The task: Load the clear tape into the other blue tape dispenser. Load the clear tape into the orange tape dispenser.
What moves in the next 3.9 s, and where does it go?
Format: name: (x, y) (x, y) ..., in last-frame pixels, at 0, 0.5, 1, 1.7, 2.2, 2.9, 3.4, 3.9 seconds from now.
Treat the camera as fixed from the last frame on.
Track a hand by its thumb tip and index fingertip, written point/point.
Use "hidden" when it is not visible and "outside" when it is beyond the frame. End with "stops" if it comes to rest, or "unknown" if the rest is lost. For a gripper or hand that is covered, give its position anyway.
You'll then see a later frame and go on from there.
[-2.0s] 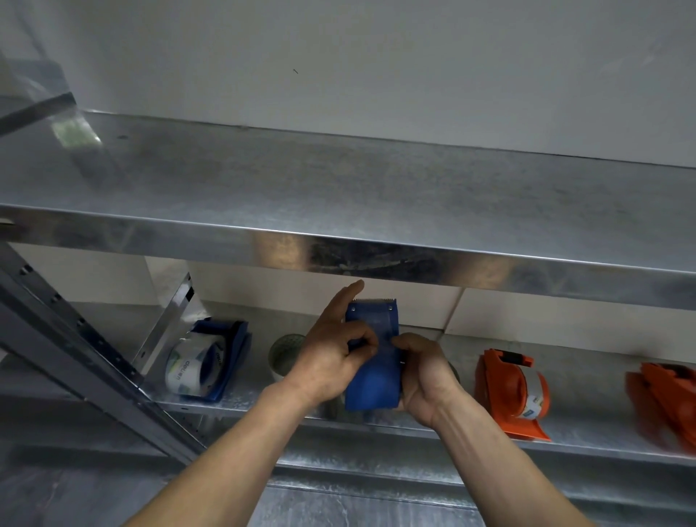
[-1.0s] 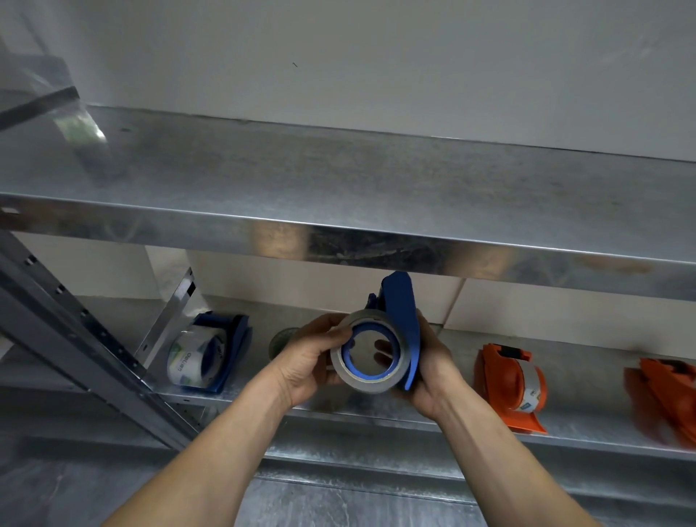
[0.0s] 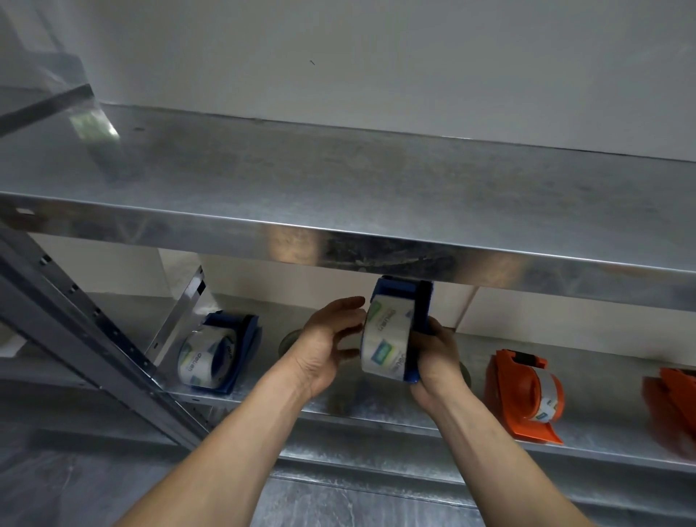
blue tape dispenser with tape: (396, 330) (390, 341) (378, 397) (377, 377) (376, 378) (376, 379) (384, 381) (384, 381)
left hand: (368, 319)/(373, 304) (382, 325)/(384, 304) (377, 377)/(382, 379) (375, 361)/(380, 352) (376, 366)/(384, 357) (376, 357)/(366, 329) (408, 359)/(395, 327) (594, 454)/(567, 403)
right hand: (397, 342)/(397, 316) (396, 345)/(382, 334) (377, 395)/(375, 390) (392, 378)/(376, 374) (390, 379)/(377, 379) (412, 362)/(415, 356) (468, 387)/(471, 372) (652, 480)/(644, 459)

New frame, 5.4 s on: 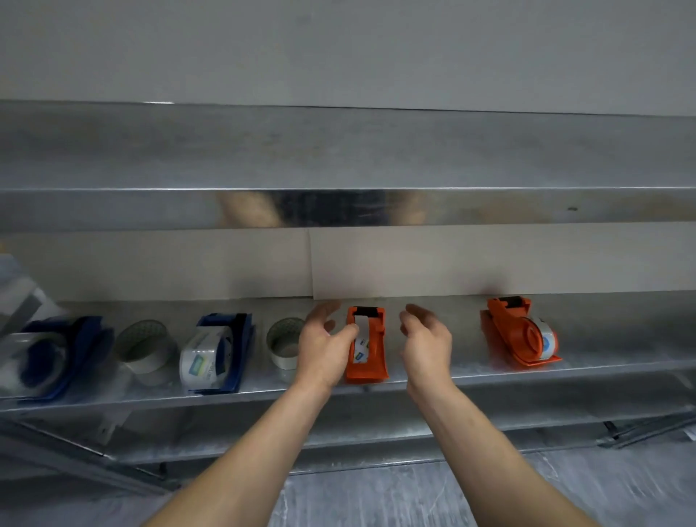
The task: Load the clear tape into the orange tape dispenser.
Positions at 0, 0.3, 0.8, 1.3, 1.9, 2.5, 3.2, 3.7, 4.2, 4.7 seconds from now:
thin, nearly used-up tape roll: (361, 339) (361, 339) (361, 339) (363, 344) (357, 317) (367, 312) (425, 335) (414, 328) (418, 333) (418, 333)
left hand: (355, 322)/(343, 299) (358, 325)/(342, 301) (371, 352)/(348, 325) (370, 361)/(374, 356) (356, 294)/(357, 308) (356, 284)/(359, 303) (358, 288)/(360, 312) (352, 289)/(354, 305) (342, 281)/(339, 288) (401, 289)/(406, 294)
right hand: (405, 314)/(408, 305) (402, 315)/(401, 304) (393, 351)/(390, 322) (366, 366)/(367, 353) (365, 371)/(361, 357) (360, 328)/(361, 324) (423, 349)/(415, 348) (402, 320)/(404, 308) (418, 274)/(396, 281) (504, 304)/(477, 300)

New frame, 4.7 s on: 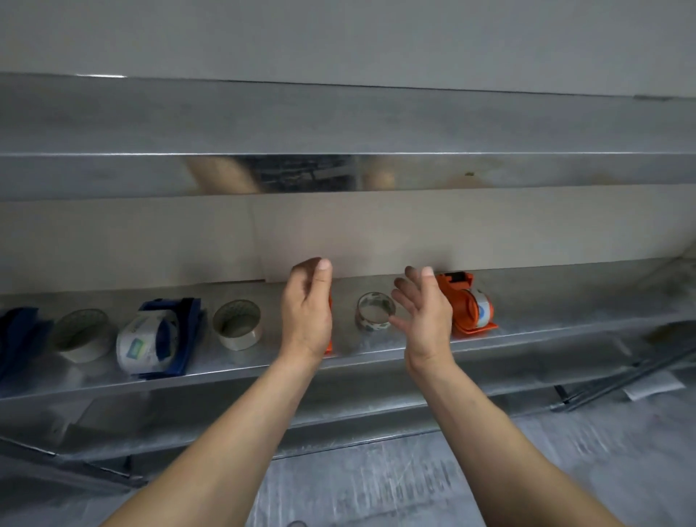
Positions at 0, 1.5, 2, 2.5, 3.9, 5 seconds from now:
full clear tape roll: hidden outside outside outside outside (691, 254)
left hand: (324, 258)/(333, 265) outside outside outside outside outside
right hand: (425, 270)/(405, 269) outside outside outside outside outside

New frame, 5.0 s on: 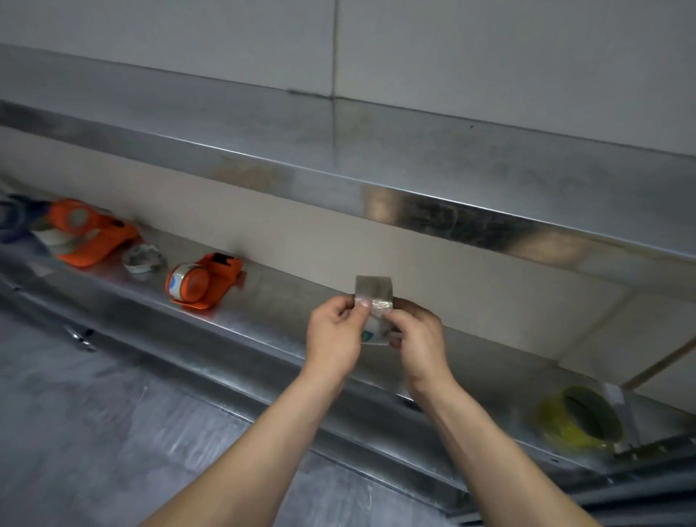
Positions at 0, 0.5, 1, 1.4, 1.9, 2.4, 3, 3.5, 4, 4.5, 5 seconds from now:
full clear tape roll: (374, 309) (277, 311) (181, 325) (129, 343) (114, 343) (1, 357) outside outside outside (40, 232) (71, 229)
left hand: (365, 302)/(372, 307) (259, 315)/(270, 306) (161, 349)/(175, 320) (103, 373)/(125, 334) outside outside outside outside outside outside outside
right hand: (383, 312)/(372, 307) (273, 303)/(264, 317) (158, 358)/(148, 325) (109, 368)/(98, 344) (117, 310)/(98, 332) outside outside outside outside (31, 207)/(26, 207) (55, 210)/(76, 206)

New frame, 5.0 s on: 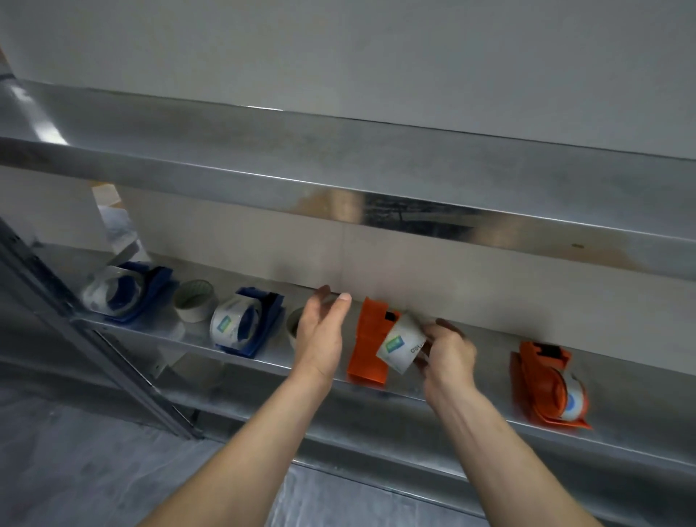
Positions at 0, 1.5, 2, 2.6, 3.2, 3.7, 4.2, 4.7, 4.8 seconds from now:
orange tape dispenser: (371, 341) (368, 341) (368, 342) (368, 342) (368, 343) (387, 334) (392, 330) (383, 338) (381, 339)
full clear tape roll: (401, 343) (365, 337) (366, 339) (366, 338) (366, 340) (361, 331) (356, 316) (349, 327) (348, 329)
left hand: (347, 293)/(339, 283) (359, 316)/(364, 328) (357, 318)/(362, 333) (358, 317)/(364, 326) (354, 318)/(369, 329) (348, 303)/(355, 312) (349, 284)/(363, 294) (378, 294)/(369, 308) (380, 292)/(367, 308)
right hand: (421, 329)/(426, 317) (382, 330)/(378, 327) (382, 335)/(374, 333) (380, 332)/(373, 332) (378, 332)/(365, 336) (410, 321)/(381, 322) (409, 308)/(391, 293) (397, 323)/(377, 304) (394, 328)/(375, 305)

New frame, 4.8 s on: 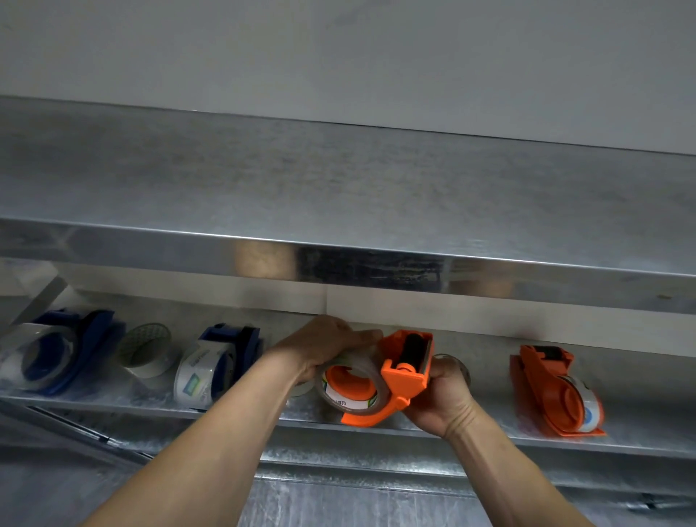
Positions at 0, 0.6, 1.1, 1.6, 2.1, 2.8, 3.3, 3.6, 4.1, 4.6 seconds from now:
orange tape dispenser: (386, 378) (374, 366) (376, 362) (373, 368) (379, 372) (382, 369) (386, 375) (402, 375) (399, 377) (396, 380)
full clear tape roll: (351, 381) (355, 340) (365, 333) (363, 336) (361, 335) (363, 335) (374, 343) (389, 348) (385, 348) (379, 350)
left hand: (387, 335)/(367, 347) (370, 330)/(355, 319) (361, 325)/(360, 314) (356, 324)/(357, 330) (344, 322)/(346, 329) (342, 299)/(342, 309) (351, 290)/(356, 301) (353, 279)/(363, 294) (394, 285)/(397, 308) (410, 292)/(408, 313)
right hand: (411, 381)/(377, 344) (390, 391)/(363, 351) (370, 394)/(369, 346) (380, 400)/(369, 353) (386, 411)/(369, 361) (391, 407)/(375, 362) (396, 412)/(383, 378) (405, 418)/(393, 378) (400, 422)/(396, 389) (400, 424)/(394, 395)

